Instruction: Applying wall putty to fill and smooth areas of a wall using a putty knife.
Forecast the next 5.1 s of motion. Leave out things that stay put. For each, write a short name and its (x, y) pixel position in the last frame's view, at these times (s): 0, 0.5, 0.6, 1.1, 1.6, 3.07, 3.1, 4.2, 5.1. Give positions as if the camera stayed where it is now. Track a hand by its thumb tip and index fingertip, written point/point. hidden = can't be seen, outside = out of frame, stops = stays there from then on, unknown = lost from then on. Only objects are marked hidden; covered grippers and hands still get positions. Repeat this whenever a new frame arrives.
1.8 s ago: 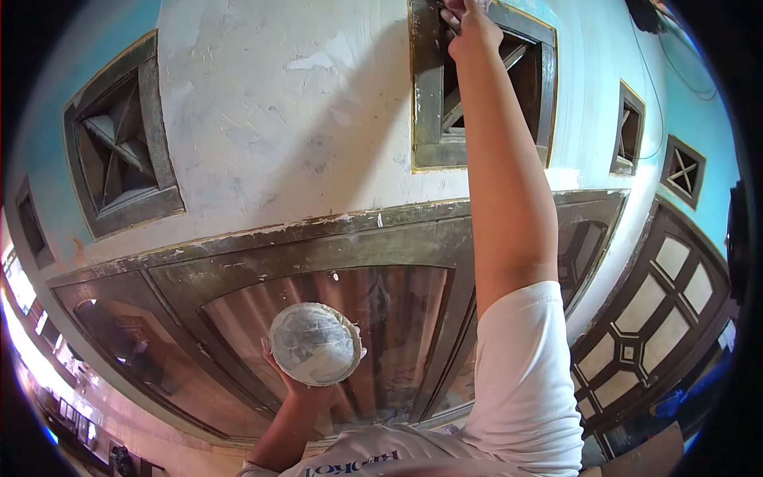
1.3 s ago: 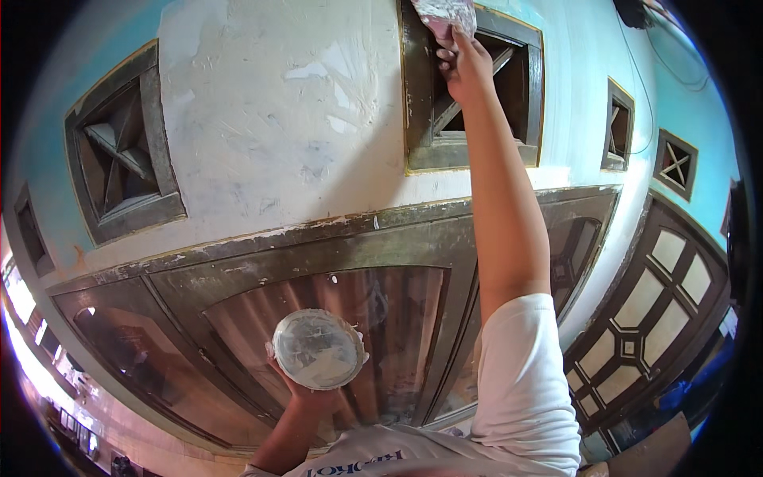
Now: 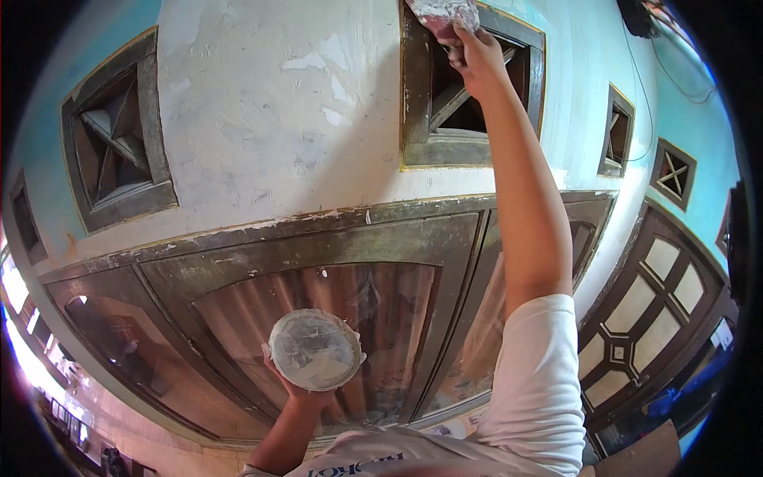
round putty container: (315, 349) (318, 351) (322, 347) (334, 328) (332, 304) (340, 320) (342, 319) (333, 312) (326, 326)
red putty scraper: (445, 17) (491, 18) (505, 11) (463, 81) (357, 301) (470, 64) (477, 56) (516, 24) (502, 19)
left hand: (260, 347)/(303, 322) (268, 347)/(314, 322) (274, 341)/(322, 317) (276, 322)/(324, 293) (265, 296)/(323, 265) (279, 310)/(332, 282) (282, 309)/(334, 281) (271, 308)/(328, 276) (268, 325)/(319, 295)
right hand: (457, 22)/(453, 27) (503, 36)/(495, 40) (512, 22)/(505, 25) (500, 80)/(492, 79) (395, 277)/(375, 282) (493, 88)/(486, 86) (503, 75)/(495, 74) (526, 37)/(519, 40) (515, 32)/(508, 36)

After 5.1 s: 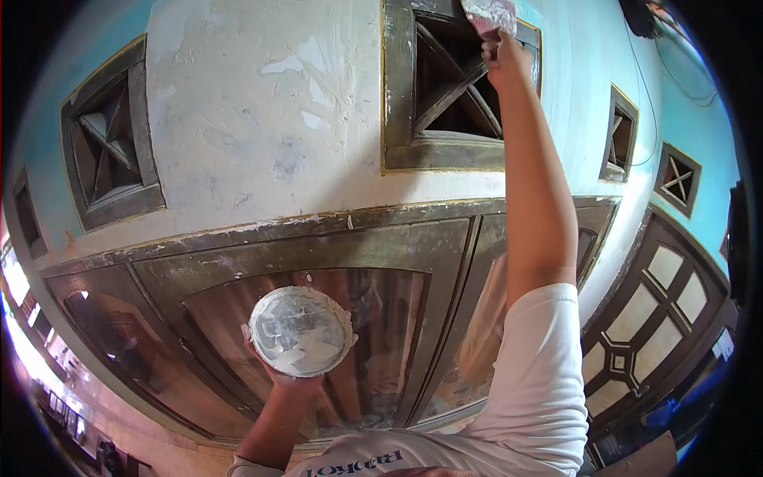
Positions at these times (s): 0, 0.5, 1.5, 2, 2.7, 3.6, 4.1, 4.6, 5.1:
round putty container: (300, 332) (298, 340) (332, 359) (341, 368) (332, 384) (318, 398) (310, 392) (303, 386) (316, 391)
red putty scraper: (490, 16) (461, 14) (405, 322) (375, 340) (348, 363) (323, 391) (328, 376) (325, 376) (329, 346)
left hand: (244, 328)/(294, 299) (240, 335)/(288, 308) (282, 352)/(321, 330) (288, 364)/(327, 332) (279, 365)/(334, 342) (278, 368)/(331, 363) (268, 371)/(310, 356) (277, 389)/(287, 360) (270, 400)/(294, 366)
right hand: (503, 29)/(496, 34) (474, 26)/(467, 34) (435, 313)/(436, 318) (392, 314)/(399, 320) (363, 335)/(376, 337) (334, 374)/(339, 368) (333, 350)/(337, 352) (333, 356)/(334, 354) (356, 343)/(352, 340)

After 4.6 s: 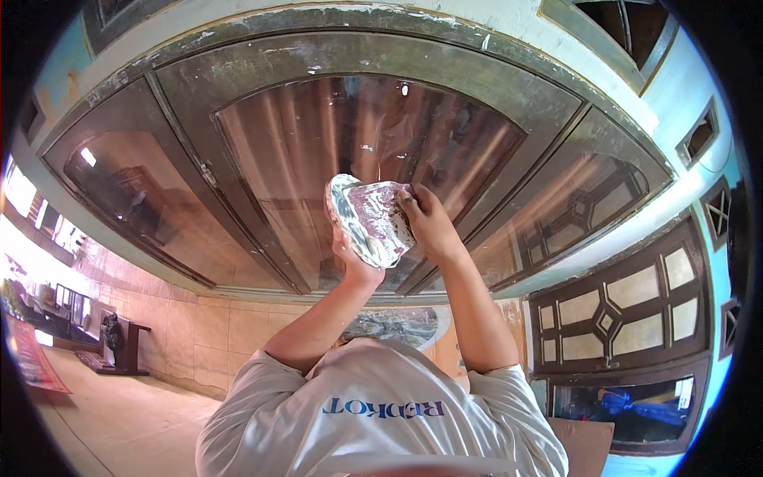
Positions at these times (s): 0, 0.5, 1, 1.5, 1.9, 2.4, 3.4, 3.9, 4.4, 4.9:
round putty container: (358, 224) (373, 233) (356, 218) (342, 218) (343, 220) (342, 221) (354, 218) (393, 195) (388, 192) (381, 193)
red putty scraper: (381, 217) (413, 177) (399, 176) (385, 178) (386, 180) (398, 180) (409, 203) (498, 128) hidden hidden
left hand: (327, 225)/(341, 190) (315, 239)/(349, 199) (293, 224)/(338, 186) (278, 224)/(322, 184) (279, 224)/(326, 190) (279, 220)/(329, 185) (304, 207)/(353, 185) (332, 175)/(398, 154) (331, 183)/(381, 159) (320, 189)/(377, 154)
right hand: (399, 194)/(396, 192) (448, 180)/(441, 176) (427, 184)/(439, 184) (419, 190)/(429, 195) (424, 195)/(438, 201) (428, 197)/(426, 206) (440, 207)/(443, 184) (528, 138)/(529, 126) unknown

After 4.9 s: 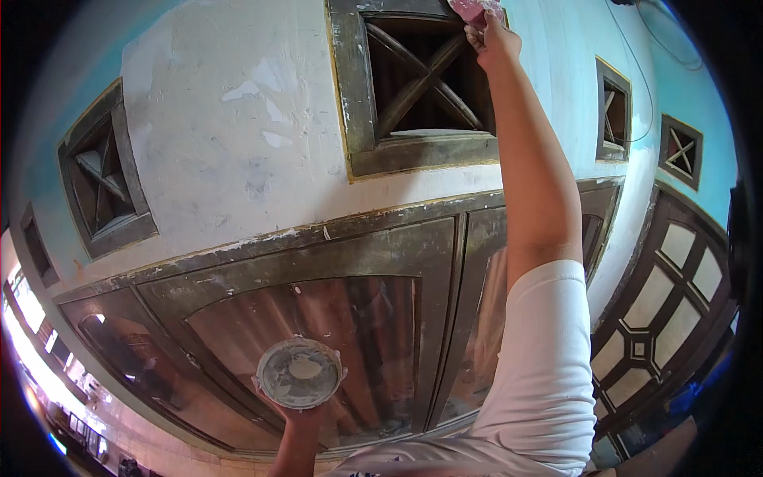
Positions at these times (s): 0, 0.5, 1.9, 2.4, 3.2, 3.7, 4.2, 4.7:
round putty container: (299, 373) (306, 367) (309, 368) (300, 369) (299, 378) (279, 384) (279, 383) (296, 381)
red putty scraper: (475, 8) (477, 10) (479, 5) (469, 6) (438, 18) (443, 12) outside outside
left hand: (254, 376)/(288, 346) (258, 371)/(304, 336) (258, 368)/(303, 338) (245, 372)/(286, 338) (253, 381)/(287, 352) (231, 384)/(266, 353) (232, 387)/(273, 359) (246, 380)/(283, 350)
right hand: (488, 11)/(482, 18) (489, 19)/(479, 32) (500, 18)/(489, 25) (488, 18)/(477, 24) (469, 26)/(455, 35) (468, 21)/(453, 30) (467, 9)/(457, 20) outside/(460, 10)

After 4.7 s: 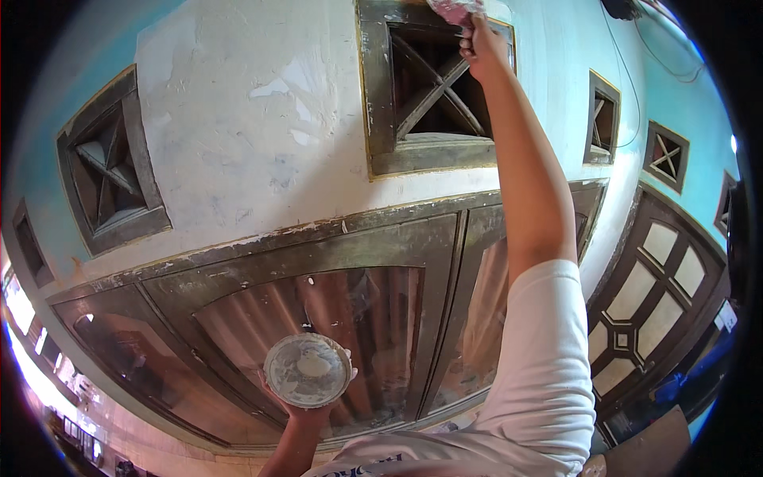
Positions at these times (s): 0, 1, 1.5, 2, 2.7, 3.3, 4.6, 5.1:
round putty container: (308, 370) (302, 373) (301, 377) (301, 379) (317, 362) (322, 364) (295, 369) (310, 373)
red putty scraper: (455, 10) (435, 16) (400, 13) (396, 16) (435, 300) (378, 333) (320, 363) (324, 333)
left hand: (258, 372)/(295, 340) (260, 375)/(301, 345) (253, 382)/(291, 351) (259, 379)/(297, 351) (269, 361)/(319, 328) (275, 383)/(299, 338) (262, 382)/(291, 341) (263, 369)/(298, 349)
right hand: (476, 11)/(468, 23) (450, 22)/(444, 34) (413, 14)/(408, 30) (411, 16)/(409, 31) (451, 310)/(447, 305) (407, 328)/(401, 323) (334, 344)/(329, 340) (346, 340)/(348, 339)

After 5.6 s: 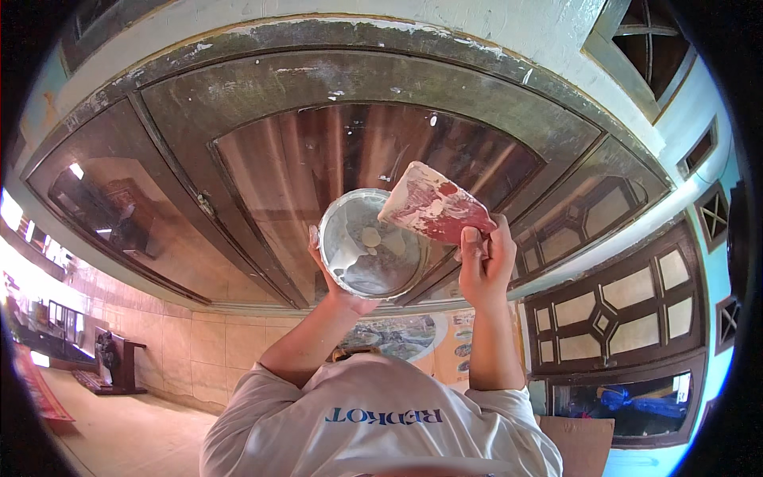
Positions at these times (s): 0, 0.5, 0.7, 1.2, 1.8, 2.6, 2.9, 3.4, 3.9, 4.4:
round putty container: (373, 243) (376, 242) (375, 240) (370, 245) (362, 246) (339, 234) (349, 238) (355, 238) (352, 238) (360, 256)
red putty scraper: (434, 206) (418, 210) (418, 205) (430, 217) (412, 215) (384, 210) (403, 193) (415, 197) (437, 224) (622, 1)
left hand: (305, 233)/(362, 206) (311, 229)/(367, 201) (310, 228)/(367, 201) (307, 239)/(360, 208) (298, 241)/(354, 210) (278, 228)/(342, 192) (283, 230)/(343, 198) (285, 229)/(344, 200) (284, 227)/(355, 196) (297, 251)/(334, 220)
right hand: (462, 225)/(472, 235) (454, 226)/(455, 226) (447, 222)/(463, 236) (461, 230)/(463, 245) (445, 225)/(442, 234) (424, 219)/(432, 186) (436, 214)/(432, 206) (435, 225)/(444, 224) (462, 232)/(472, 219) (638, 36)/(631, 29)

